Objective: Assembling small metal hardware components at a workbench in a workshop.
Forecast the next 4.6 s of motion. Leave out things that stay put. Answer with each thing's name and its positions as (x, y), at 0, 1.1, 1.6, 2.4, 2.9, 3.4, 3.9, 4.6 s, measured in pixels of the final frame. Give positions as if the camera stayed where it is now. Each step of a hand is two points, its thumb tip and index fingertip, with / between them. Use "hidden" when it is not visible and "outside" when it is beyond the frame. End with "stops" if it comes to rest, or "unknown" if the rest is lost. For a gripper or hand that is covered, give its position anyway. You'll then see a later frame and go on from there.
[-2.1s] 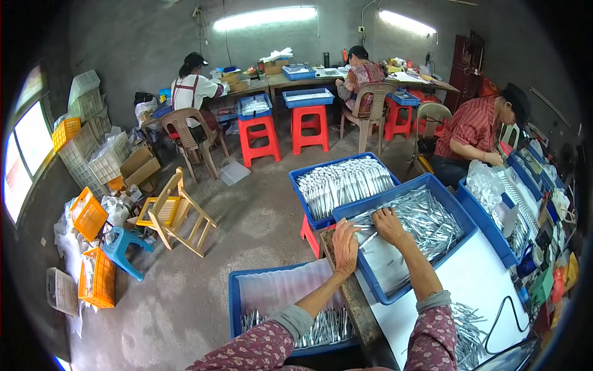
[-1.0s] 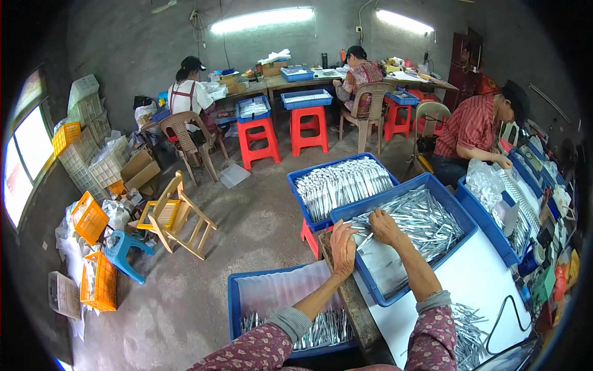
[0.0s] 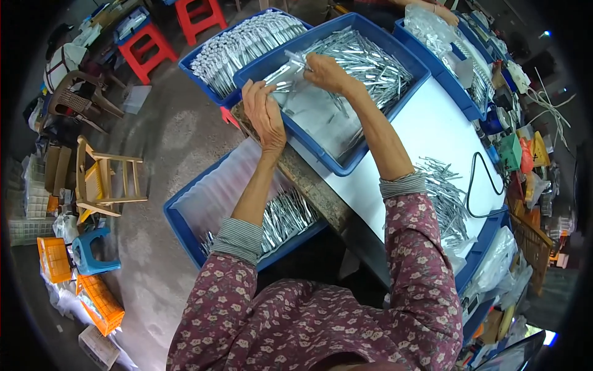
bunch of thin silver metal strips: (296, 65) (435, 166) (432, 168) hidden hidden hidden hidden hidden
left hand: (271, 99)/(275, 88) (271, 94)/(274, 83) (270, 95)/(265, 78) (273, 96)/(271, 80) stops
right hand: (304, 73)/(312, 68) (441, 167)/(447, 164) (422, 123)/(420, 114) (290, 97)/(283, 71) (287, 91)/(278, 70) (283, 89)/(279, 78) (279, 80)/(277, 73) (295, 83)/(290, 76)

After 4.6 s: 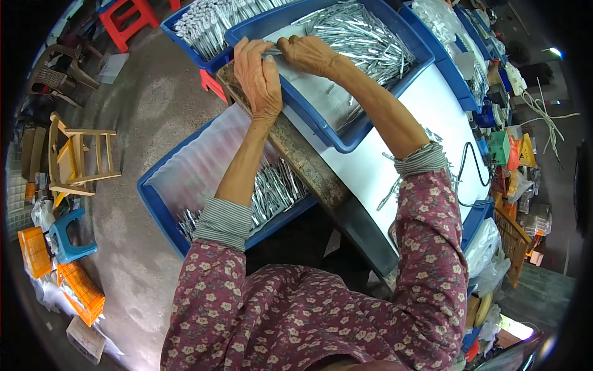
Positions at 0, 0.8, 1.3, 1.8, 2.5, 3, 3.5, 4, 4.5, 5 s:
bunch of thin silver metal strips: (275, 50) (435, 154) (421, 156) hidden hidden hidden hidden hidden hidden hidden
right hand: (289, 51)/(285, 43) (442, 159)/(446, 156) (379, 87)/(371, 80) (326, 82)/(341, 74) (336, 91)/(338, 86) (330, 87)/(334, 81) (410, 49)/(402, 42) (378, 57)/(369, 52) (381, 74)/(381, 74) (374, 73)/(376, 71)

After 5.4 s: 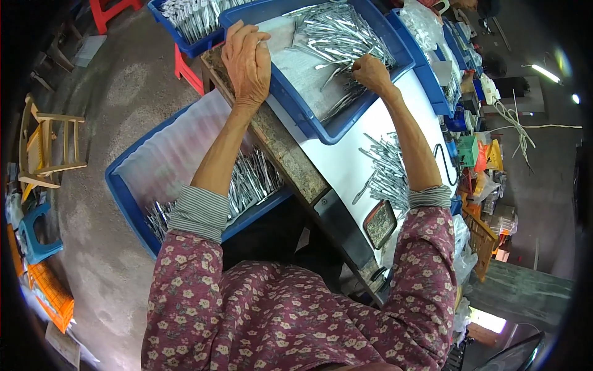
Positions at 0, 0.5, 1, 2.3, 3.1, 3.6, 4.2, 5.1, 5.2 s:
right hand: (356, 71)/(355, 71) (347, 78)/(349, 76) (300, 44)/(299, 44) (378, 187)/(372, 199) (379, 230)/(379, 233) (370, 220)/(375, 217) (366, 213)/(374, 215) (364, 216)/(379, 209) (363, 216)/(378, 209)

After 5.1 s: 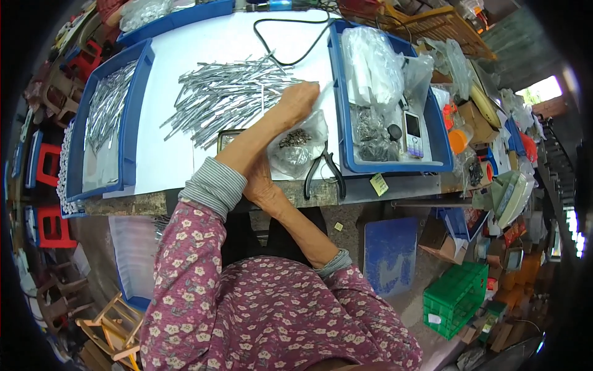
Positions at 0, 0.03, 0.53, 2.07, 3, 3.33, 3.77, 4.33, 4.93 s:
slim silver metal piece: hidden hidden hidden (193, 167) (200, 176) (202, 178) (203, 187) (202, 193) (194, 173)
left hand: (310, 97)/(310, 94) (312, 97)/(312, 94) (315, 102)/(317, 99) (196, 170)/(204, 165) (200, 176)/(209, 171) (203, 178)/(209, 176) (203, 186)/(208, 184) (206, 184)/(211, 184) (193, 177)/(198, 172)
right hand: (225, 167)/(230, 145) (226, 166)/(232, 146) (232, 172)/(236, 146) (204, 142)/(203, 138) (204, 150)/(205, 150) (205, 158)/(207, 161) (210, 160)/(216, 166) (217, 162)/(225, 169) (259, 146)/(261, 144)

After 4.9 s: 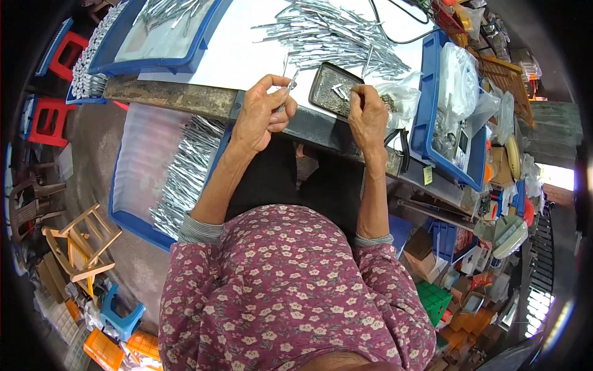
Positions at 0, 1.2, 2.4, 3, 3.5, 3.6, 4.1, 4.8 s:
slim silver metal piece: (291, 84) (234, 46) stops
slim silver metal piece: hidden hidden (403, 67) (393, 30) (341, 71) (340, 73) (337, 74) (341, 85)
left hand: (286, 87)/(291, 86) (278, 41)/(283, 33) (394, 76)/(389, 76) (393, 40)/(392, 36) (339, 70)/(341, 68) (339, 73)/(340, 69) (337, 83)/(336, 77) (333, 97)/(333, 96)
right hand: (356, 93)/(356, 92) (342, 100)/(345, 94) (320, 97)/(333, 78) (344, 95)/(350, 90) (347, 86)/(348, 80) (345, 86)/(346, 80) (353, 78)/(348, 77) (363, 69)/(357, 71)

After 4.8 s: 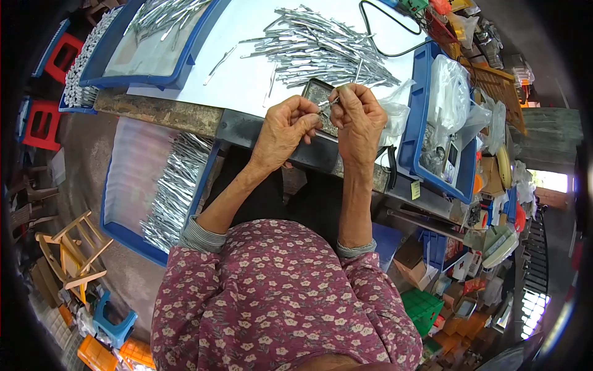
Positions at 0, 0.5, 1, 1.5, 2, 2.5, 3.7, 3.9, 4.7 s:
slim silver metal piece: (326, 105) (327, 106) (319, 119) (320, 119) (272, 85) (229, 60) stops
slim silver metal piece: hidden hidden hidden hidden hidden hidden (391, 78) (392, 79) (330, 84)
left hand: (318, 117)/(318, 115) (319, 119)/(319, 118) (314, 126)/(313, 127) (315, 124)/(313, 128) (314, 120)/(312, 124) (231, 67)/(229, 68) (379, 80)/(380, 80) (378, 81)/(379, 80) (328, 84)/(329, 86)
right hand: (349, 88)/(342, 90) (346, 89)/(342, 93) (333, 99)/(333, 106) (337, 96)/(332, 106) (332, 98)/(326, 105) (339, 108)/(339, 106) (301, 117)/(309, 99) (298, 118)/(308, 100) (338, 96)/(340, 90)

